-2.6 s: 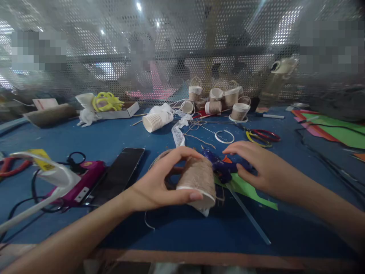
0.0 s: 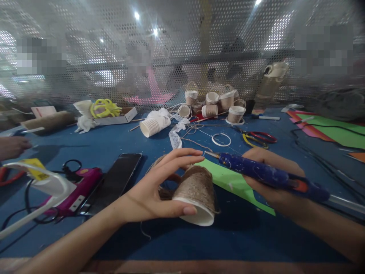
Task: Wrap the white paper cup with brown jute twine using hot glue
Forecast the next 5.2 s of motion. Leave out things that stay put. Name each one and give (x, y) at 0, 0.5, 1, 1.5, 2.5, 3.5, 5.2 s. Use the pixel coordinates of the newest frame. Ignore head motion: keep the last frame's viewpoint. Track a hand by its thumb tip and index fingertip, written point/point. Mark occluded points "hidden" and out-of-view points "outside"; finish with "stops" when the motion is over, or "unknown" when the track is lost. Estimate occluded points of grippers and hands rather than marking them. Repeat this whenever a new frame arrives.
twine-wrapped paper cup: (196, 195) (196, 196) (196, 197) (195, 195) (195, 186) (190, 161) (180, 152)
blue hot glue gun: (268, 176) (268, 177) (267, 177) (270, 174) (288, 168) (259, 156) (269, 153)
left hand: (199, 219)/(204, 161) (198, 220)/(202, 158) (198, 222)/(203, 159) (199, 208)/(201, 156) (198, 195)/(198, 164) (193, 180)/(193, 160) (182, 162)/(176, 141)
right hand: (241, 173)/(249, 178) (240, 174)/(247, 178) (239, 175)/(246, 178) (243, 170)/(250, 177) (247, 164)/(250, 166) (228, 170)/(241, 174) (236, 157)/(237, 164)

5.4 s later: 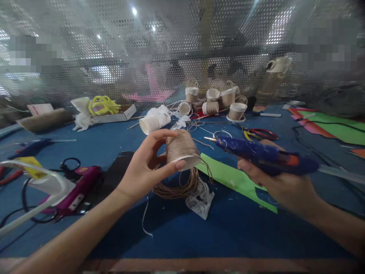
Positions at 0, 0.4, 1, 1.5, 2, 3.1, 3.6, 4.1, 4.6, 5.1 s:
twine-wrapped paper cup: (183, 151) (185, 152) (185, 154) (185, 155) (185, 155) (185, 158) stops
blue hot glue gun: (265, 156) (286, 186) (286, 187) (281, 189) (280, 191) (278, 197) stops
left hand: (186, 161)/(178, 138) (187, 178)/(179, 140) (186, 179)/(178, 142) (188, 182)/(183, 146) (185, 180)/(183, 148) (188, 178)/(190, 159) stops
right hand: (237, 162)/(247, 166) (246, 184)/(264, 187) (248, 182)/(265, 186) (243, 183)/(262, 188) (244, 185)/(260, 189) (244, 190)/(256, 190) (245, 190)/(258, 190) (246, 189)/(257, 191) (246, 190)/(255, 191) (246, 186)/(258, 191)

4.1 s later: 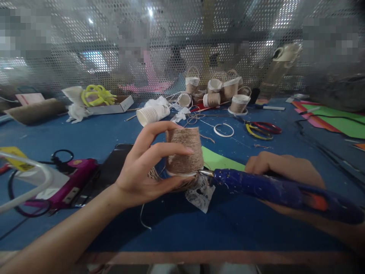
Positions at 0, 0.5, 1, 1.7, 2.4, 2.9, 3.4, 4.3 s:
twine-wrapped paper cup: (185, 151) (185, 152) (185, 151) (183, 148) (181, 145) (181, 145) (181, 146) (180, 148)
blue hot glue gun: (282, 192) (283, 193) (285, 192) (288, 191) (287, 186) (286, 185) (283, 185) (279, 187)
left hand: (188, 171)/(190, 153) (189, 172)/(191, 153) (189, 172)/(189, 152) (183, 169)/(183, 145) (181, 169)/(184, 140) (182, 169)/(183, 141) (182, 169)/(184, 142) (183, 169)/(184, 144)

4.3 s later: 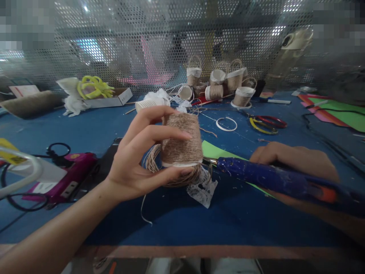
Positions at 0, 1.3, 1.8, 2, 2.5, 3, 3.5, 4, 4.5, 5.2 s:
twine-wrapped paper cup: (182, 141) (182, 146) (183, 150) (184, 151) (184, 153) (190, 165) (188, 160) (188, 161) (189, 162) (189, 164)
blue hot glue gun: (287, 183) (280, 184) (275, 185) (273, 185) (270, 186) (264, 188) (263, 183) stops
left hand: (185, 163)/(186, 136) (192, 168)/(192, 145) (193, 172)/(196, 150) (193, 173)/(196, 151) (193, 172)/(198, 154) (195, 184)/(206, 166) (195, 178)/(202, 160) (194, 180)/(200, 161) (196, 183)/(201, 161) (196, 184)/(202, 163)
right hand: (253, 173)/(261, 176) (257, 177)/(253, 171) (261, 173)/(249, 173) (260, 174)/(248, 173) (255, 174)/(247, 174) (260, 176)/(243, 176) (254, 176)/(245, 173) (254, 173)/(246, 172) (249, 171)/(247, 173) (252, 170)/(248, 174)

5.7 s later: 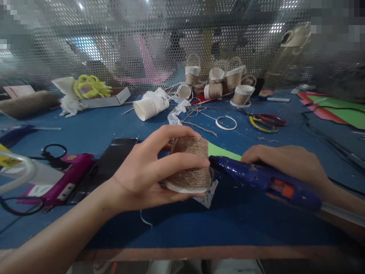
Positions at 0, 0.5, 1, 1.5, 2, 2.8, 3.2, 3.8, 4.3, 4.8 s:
twine-wrapped paper cup: (189, 164) (189, 166) (190, 168) (191, 170) (193, 172) stops
blue hot glue gun: (262, 180) (261, 180) (261, 181) (258, 180) (253, 181) stops
left hand: (198, 187)/(203, 163) (199, 188)/(205, 166) (197, 188)/(207, 167) (195, 189)/(207, 169) stops
right hand: (253, 170)/(250, 173) (252, 170)/(248, 173) (253, 172)/(245, 176) (255, 172)/(244, 178) (249, 174)/(244, 177) (240, 177)/(242, 178) stops

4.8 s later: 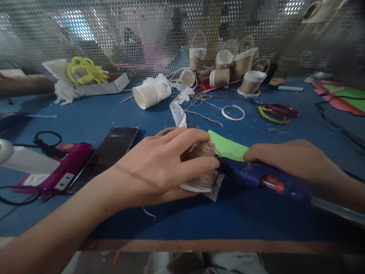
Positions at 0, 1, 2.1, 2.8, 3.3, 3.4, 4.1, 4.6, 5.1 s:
twine-wrapped paper cup: (197, 166) (195, 159) (175, 133) (186, 141) (197, 135) (196, 135) (196, 132) (196, 137) (195, 138)
blue hot glue gun: (261, 176) (259, 171) (269, 163) (326, 130) (337, 172) (337, 174) (332, 180) (324, 187) (321, 188)
left hand: (199, 181)/(214, 163) (199, 173)/(211, 155) (184, 107)/(184, 111) (197, 134)/(194, 115) (204, 168)/(209, 123) (201, 166)/(210, 122) (201, 162)/(210, 124) (204, 169)/(210, 132) (202, 167)/(207, 134)
right hand: (250, 169)/(249, 173) (250, 169)/(251, 169) (258, 157)/(257, 158) (282, 131)/(296, 136) (278, 168)/(296, 169) (277, 169)/(297, 171) (275, 173)/(289, 171) (278, 168)/(287, 176) (275, 161)/(281, 176)

